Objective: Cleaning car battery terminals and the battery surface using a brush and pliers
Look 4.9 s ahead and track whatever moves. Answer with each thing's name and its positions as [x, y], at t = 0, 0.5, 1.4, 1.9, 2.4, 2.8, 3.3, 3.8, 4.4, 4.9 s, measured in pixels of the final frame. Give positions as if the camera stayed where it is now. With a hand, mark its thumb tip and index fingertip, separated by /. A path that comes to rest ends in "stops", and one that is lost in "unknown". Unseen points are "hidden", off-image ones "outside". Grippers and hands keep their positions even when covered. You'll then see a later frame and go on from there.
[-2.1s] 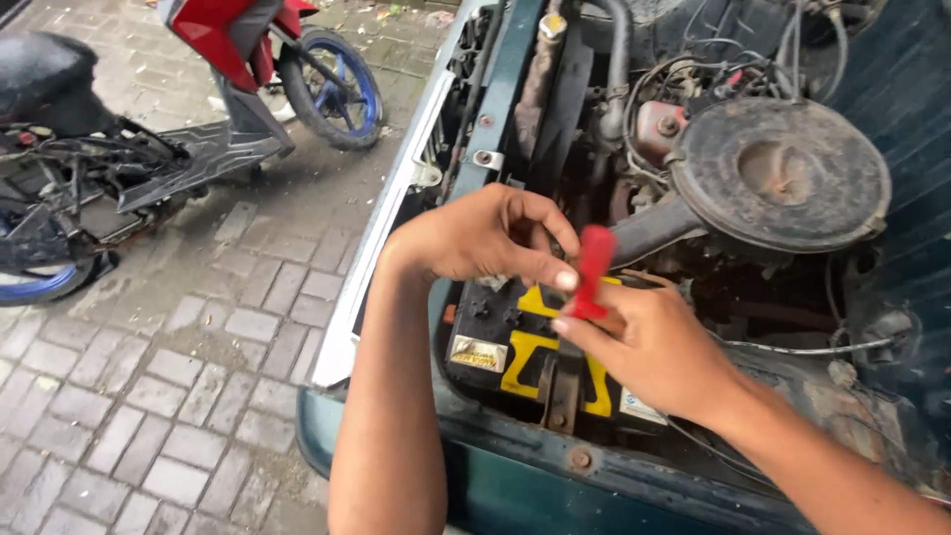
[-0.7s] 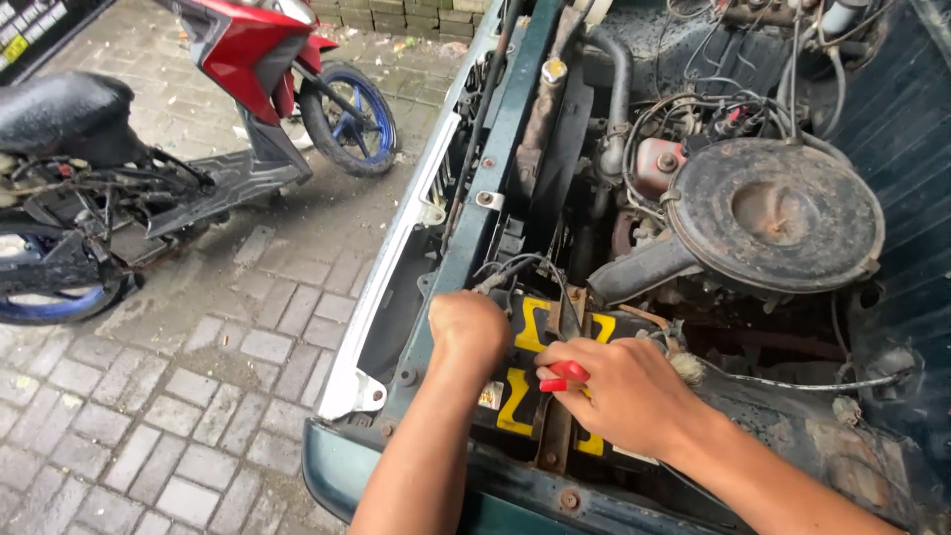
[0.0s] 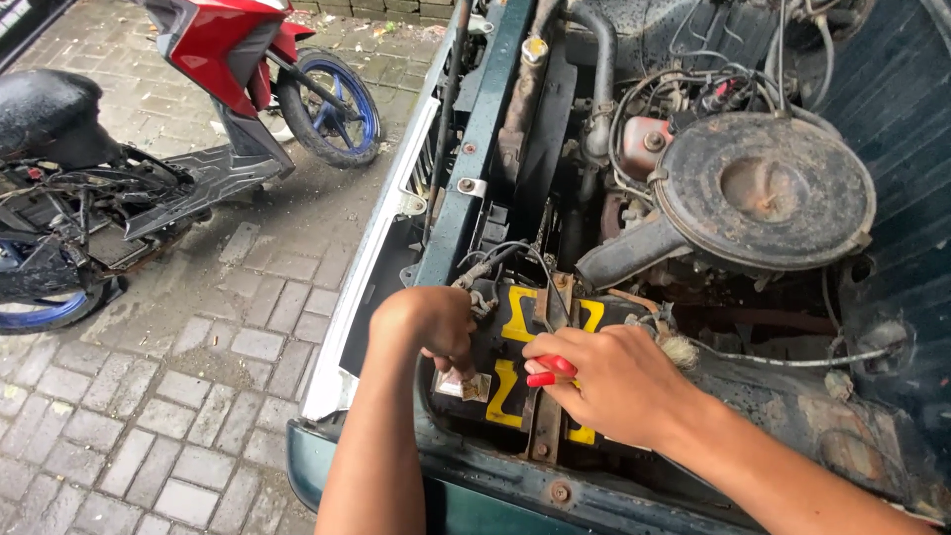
flat red-handled brush with dark bristles: [553, 367] [547, 368] [553, 337] [547, 340] [458, 246] [476, 283] [458, 290] [476, 259] [489, 245] [495, 245]
wooden brush with red tip and pale bristles: [602, 370] [598, 367] [599, 348] [594, 346] [583, 339] [580, 343] [520, 385] [480, 399] [482, 388] [475, 411]
small gold sticker scrap: [473, 385] [461, 335] hidden hidden hidden hidden hidden hidden hidden hidden
left hand: [475, 379]/[454, 366] [453, 332]/[437, 306] [555, 348]/[566, 312] [552, 368]/[569, 331] [472, 262]/[471, 243] [504, 289]/[490, 275] [472, 284]/[470, 264] [492, 239]/[483, 240] [498, 250]/[482, 248] [497, 255]/[490, 256]
right hand: [549, 377]/[532, 361] [545, 380]/[534, 372] [538, 350]/[562, 364] [519, 354]/[555, 378] [528, 339]/[522, 322] [530, 330]/[520, 338] [491, 375]/[501, 408] [470, 416]/[440, 400] [474, 394]/[451, 385] [462, 423]/[432, 410]

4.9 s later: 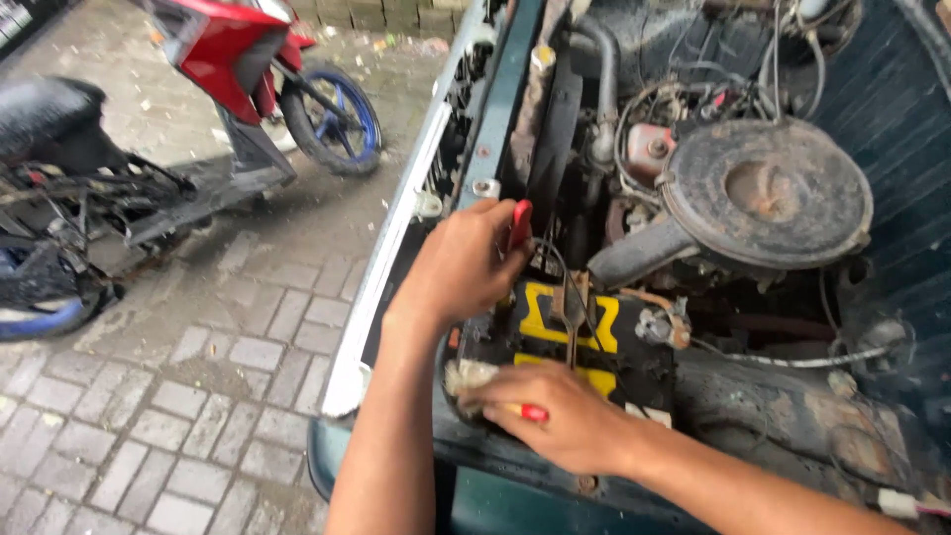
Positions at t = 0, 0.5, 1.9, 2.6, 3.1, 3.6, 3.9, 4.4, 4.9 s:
flat red-handled brush with dark bristles: [517, 238] [519, 240] [492, 295] [524, 359] [528, 326] [524, 327] [511, 332] [515, 314] [533, 313]
wooden brush with red tip and pale bristles: [498, 401] [497, 385] [610, 301] [579, 357] [602, 339] [604, 334] [599, 336] [597, 335] [618, 347]
left hand: [519, 247]/[512, 249] [524, 251]/[517, 248] [506, 295]/[502, 295] [542, 353]/[527, 356] [536, 320]/[531, 320] [532, 330]/[527, 326] [527, 333]/[517, 335] [526, 305]/[523, 317] [548, 317]/[541, 327]
right hand: [486, 413]/[455, 401] [498, 394]/[494, 406] [603, 297]/[586, 300] [567, 360]/[552, 354] [591, 343]/[575, 341] [593, 332]/[590, 339] [592, 334]/[588, 346] [591, 336]/[590, 350] [600, 336]/[630, 361]

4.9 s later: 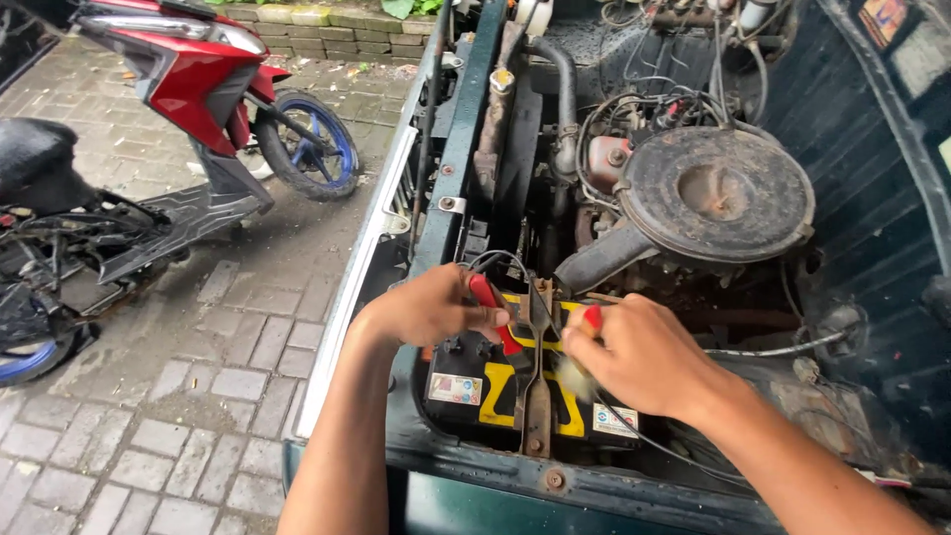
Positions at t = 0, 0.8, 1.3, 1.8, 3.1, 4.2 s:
flat red-handled brush with dark bristles: [499, 322] [499, 293] [492, 288] [500, 311] [526, 331] [487, 236]
wooden brush with red tip and pale bristles: [584, 349] [599, 388] [602, 391] [595, 397] [603, 401] [570, 300]
left hand: [513, 325]/[508, 335] [509, 273]/[512, 281] [501, 267]/[505, 271] [511, 311]/[504, 337] [536, 319]/[529, 330] [497, 223]/[499, 238]
right hand: [566, 340]/[597, 362] [572, 362]/[580, 410] [580, 379]/[594, 415] [573, 386]/[621, 386] [577, 383]/[619, 414] [572, 304]/[551, 306]

